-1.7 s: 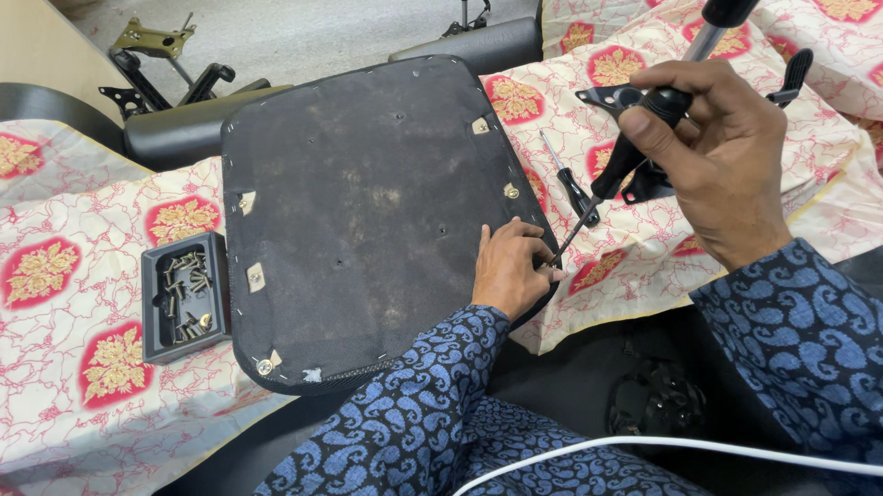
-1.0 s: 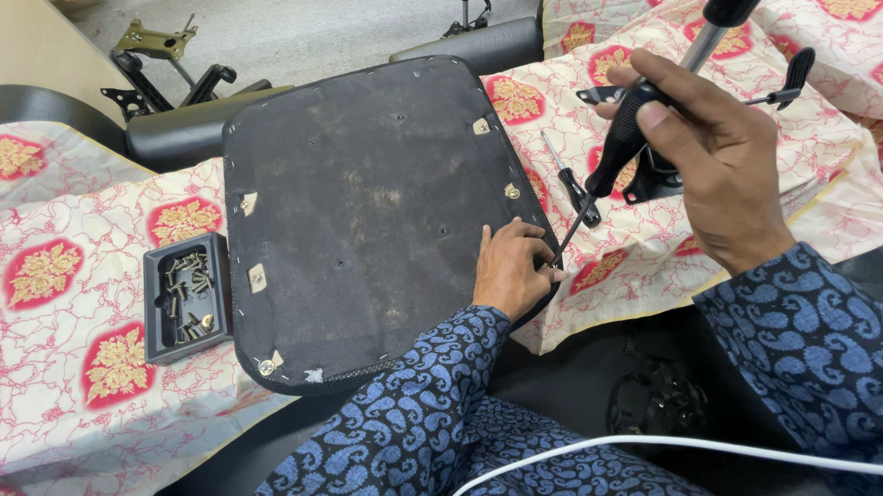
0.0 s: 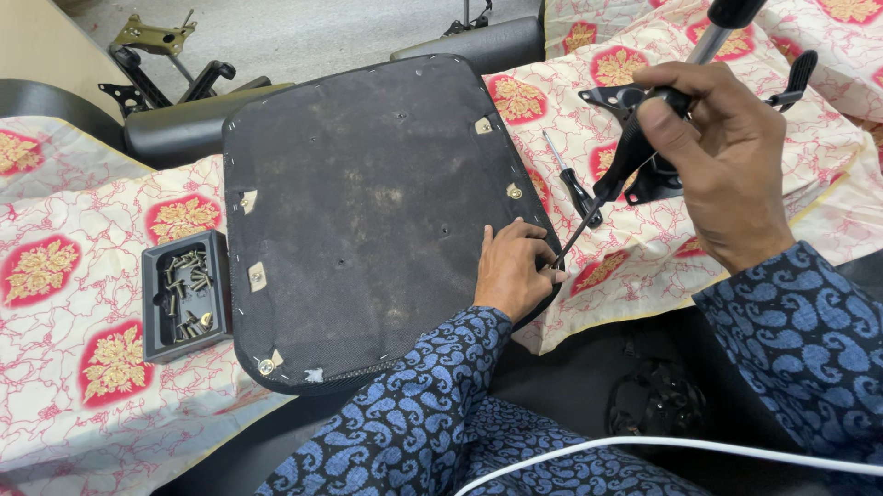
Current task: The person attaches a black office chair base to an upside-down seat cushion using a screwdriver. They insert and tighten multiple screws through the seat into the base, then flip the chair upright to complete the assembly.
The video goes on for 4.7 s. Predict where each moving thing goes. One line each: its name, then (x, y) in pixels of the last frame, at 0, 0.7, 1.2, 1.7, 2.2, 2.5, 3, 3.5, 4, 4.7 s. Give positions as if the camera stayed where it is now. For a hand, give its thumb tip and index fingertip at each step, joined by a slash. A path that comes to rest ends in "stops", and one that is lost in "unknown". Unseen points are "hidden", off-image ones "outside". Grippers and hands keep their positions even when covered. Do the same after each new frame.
large black-handled screwdriver: (621, 164) (614, 164) (619, 165) (622, 172) (631, 182) (636, 176) stops
left hand: (564, 278)/(552, 266) (563, 278)/(551, 264) (563, 278)/(552, 265) (561, 279)/(550, 265) (559, 290)/(548, 226) (541, 294)/(513, 226) (530, 297)/(505, 238) stops
right hand: (639, 108)/(639, 73) (643, 119)/(642, 78) (633, 106)/(635, 84) (625, 121)/(639, 90) (646, 137)/(655, 106) (687, 134)/(683, 92) (685, 150)/(693, 99) (687, 140)/(686, 87) (704, 135)/(688, 82) (670, 143)/(676, 100)

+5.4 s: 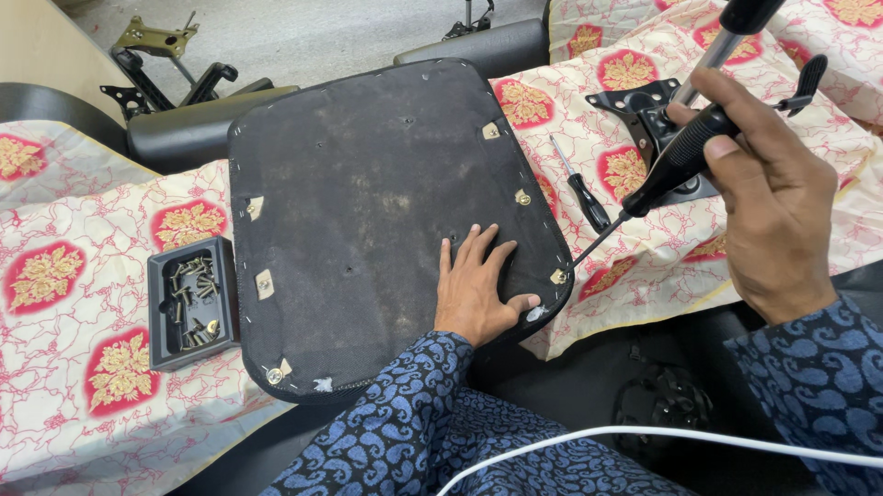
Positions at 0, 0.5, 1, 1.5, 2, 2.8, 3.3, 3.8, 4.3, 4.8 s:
large black-handled screwdriver: (654, 186) (652, 185) (650, 186) (648, 190) (638, 189) (631, 192) (637, 191) (638, 189) (658, 191) (639, 189)
right hand: (709, 148)/(709, 97) (714, 149)/(712, 95) (708, 141)/(710, 94) (722, 148)/(706, 93) (692, 147)/(689, 93) (668, 154)/(681, 100) (679, 159)/(695, 103) (682, 156)/(700, 94) (686, 152)/(718, 104) (685, 167)/(703, 118)

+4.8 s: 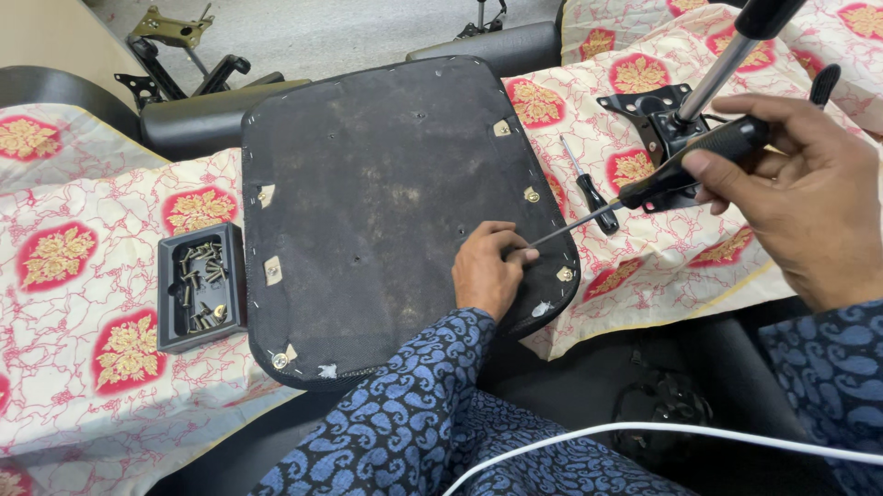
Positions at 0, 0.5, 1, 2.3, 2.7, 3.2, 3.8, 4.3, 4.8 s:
large black-handled screwdriver: (651, 186) (593, 195) (609, 183) stops
black wheeled chair base with gas lift and mounting plate: (733, 51) (733, 51) (733, 51) outside outside outside outside outside outside
left hand: (532, 252)/(524, 248) (485, 216)/(433, 178) (499, 273)/(460, 216) (732, 78)/(706, 3) (756, 22)/(726, 35) (746, 9)/(726, 19) outside outside (399, 0)/outside
right hand: (697, 169)/(717, 121) (623, 222)/(623, 233) (611, 202)/(624, 194) (679, 143)/(729, 127) (684, 148)/(741, 131) (667, 158)/(721, 142) (561, 95)/(624, 73) (387, 155)/(444, 138) (365, 175)/(423, 160)

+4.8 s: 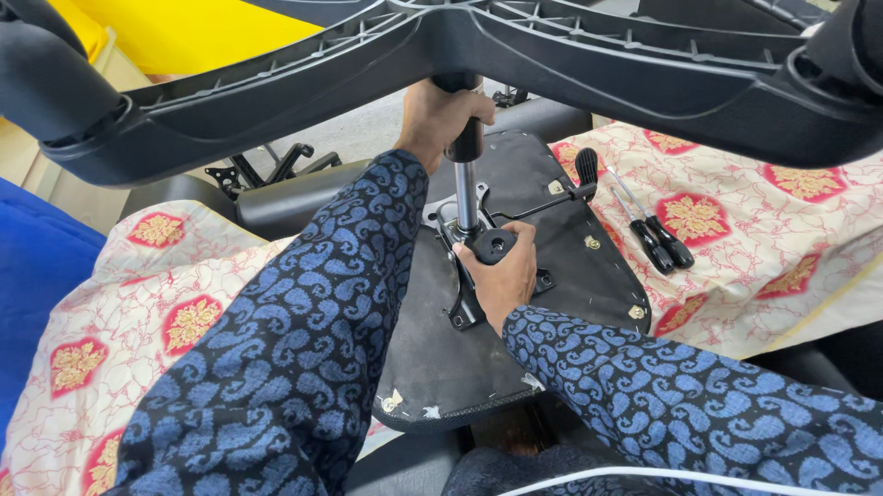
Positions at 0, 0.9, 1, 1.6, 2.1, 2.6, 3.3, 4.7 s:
black wheeled chair base with gas lift and mounting plate: (464, 146) (473, 149) (472, 153) (475, 160) (471, 160) (472, 158) (471, 155) (470, 163)
left hand: (489, 117)/(476, 101) (487, 294)/(456, 255) (489, 336)/(459, 286) (478, 328)/(467, 293) (472, 323)/(460, 295) (471, 328)/(458, 298) (462, 323)/(459, 299) (461, 324)/(450, 305)
right hand: (456, 248)/(504, 231) (550, 304)/(559, 260) (552, 304)/(564, 262) (550, 304)/(560, 272) (545, 305)/(555, 273) (546, 303)/(558, 274) (553, 300)/(557, 271) (557, 296)/(559, 270)

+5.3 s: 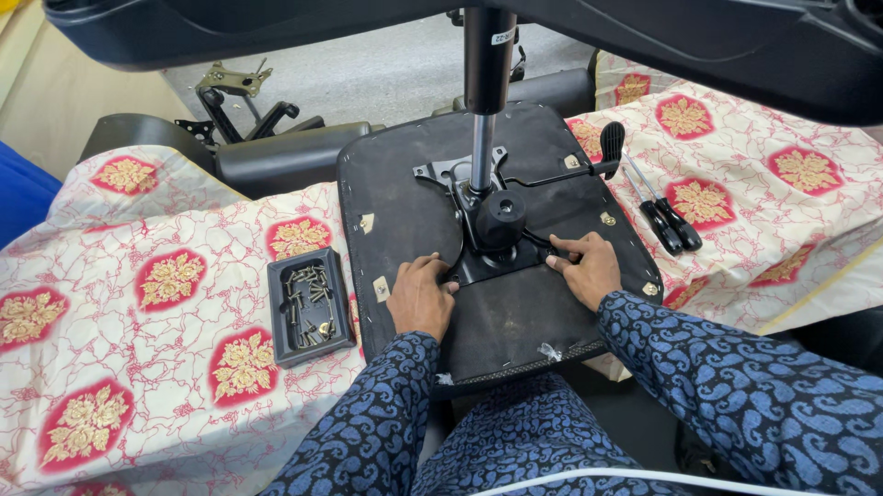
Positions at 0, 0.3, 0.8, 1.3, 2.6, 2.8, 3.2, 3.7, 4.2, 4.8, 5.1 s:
black wheeled chair base with gas lift and mounting plate: (484, 103) (486, 104) (469, 115) (469, 115) (469, 115) (469, 115) (469, 115) (469, 115) (469, 115) (486, 81) (479, 76)
brass mounting screw: hidden hidden hidden hidden hidden (293, 318) (319, 291) (515, 254) (568, 232) (553, 207) (552, 194)
left hand: (452, 283)/(444, 269) (454, 283)/(446, 266) (336, 310)/(320, 298) (290, 346)/(262, 333) (301, 349)/(284, 329) (308, 351)/(281, 329) (313, 335)/(289, 313) (419, 334)/(385, 275) (429, 334)/(393, 275) (532, 84)/(466, 64) (512, 90)/(469, 73)
right hand: (549, 261)/(551, 237) (550, 261)/(553, 237) (422, 300)/(419, 283) (304, 326)/(292, 309) (310, 328)/(307, 319) (310, 320)/(304, 318) (332, 295)/(329, 291) (515, 263)/(512, 256) (567, 241)/(561, 233) (556, 210)/(549, 206) (554, 200)/(547, 195)

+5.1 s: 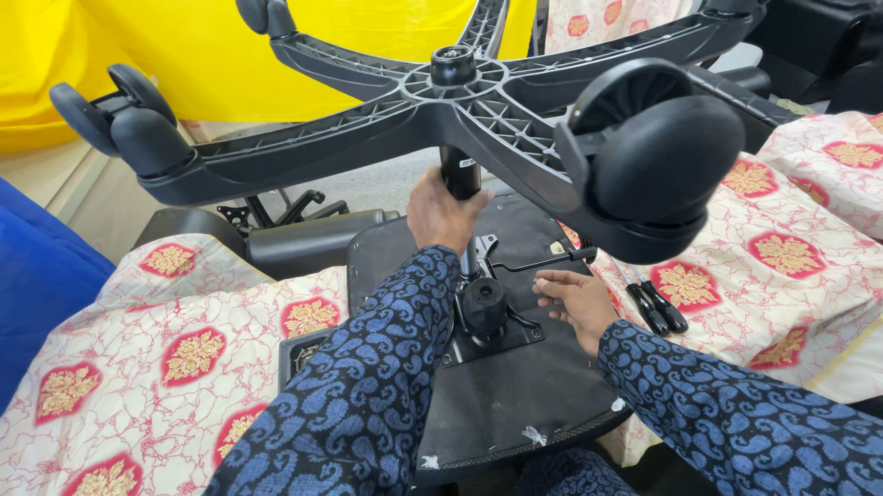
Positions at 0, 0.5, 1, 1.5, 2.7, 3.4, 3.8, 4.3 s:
large black-handled screwdriver: (655, 295) (655, 295) (655, 295) (655, 295) (653, 290) (641, 267) (578, 280) (565, 284)
black wheeled chair base with gas lift and mounting plate: (462, 185) (455, 184) (458, 199) stops
brass mounting screw: (535, 282) (544, 278) (537, 323) (532, 332) (536, 332) (533, 330) stops
left hand: (491, 196)/(454, 182) (479, 200)/(455, 177) (482, 207)/(446, 183) (499, 282)/(461, 268) (547, 349)/(528, 324) (541, 334)/(530, 327) stops
right hand: (543, 284)/(538, 280) (550, 279)/(546, 274) (546, 323)/(540, 320) (537, 332)/(533, 330) (639, 320)/(659, 317) (645, 262)/(666, 240) (588, 265)/(594, 228) (567, 275)/(567, 236)

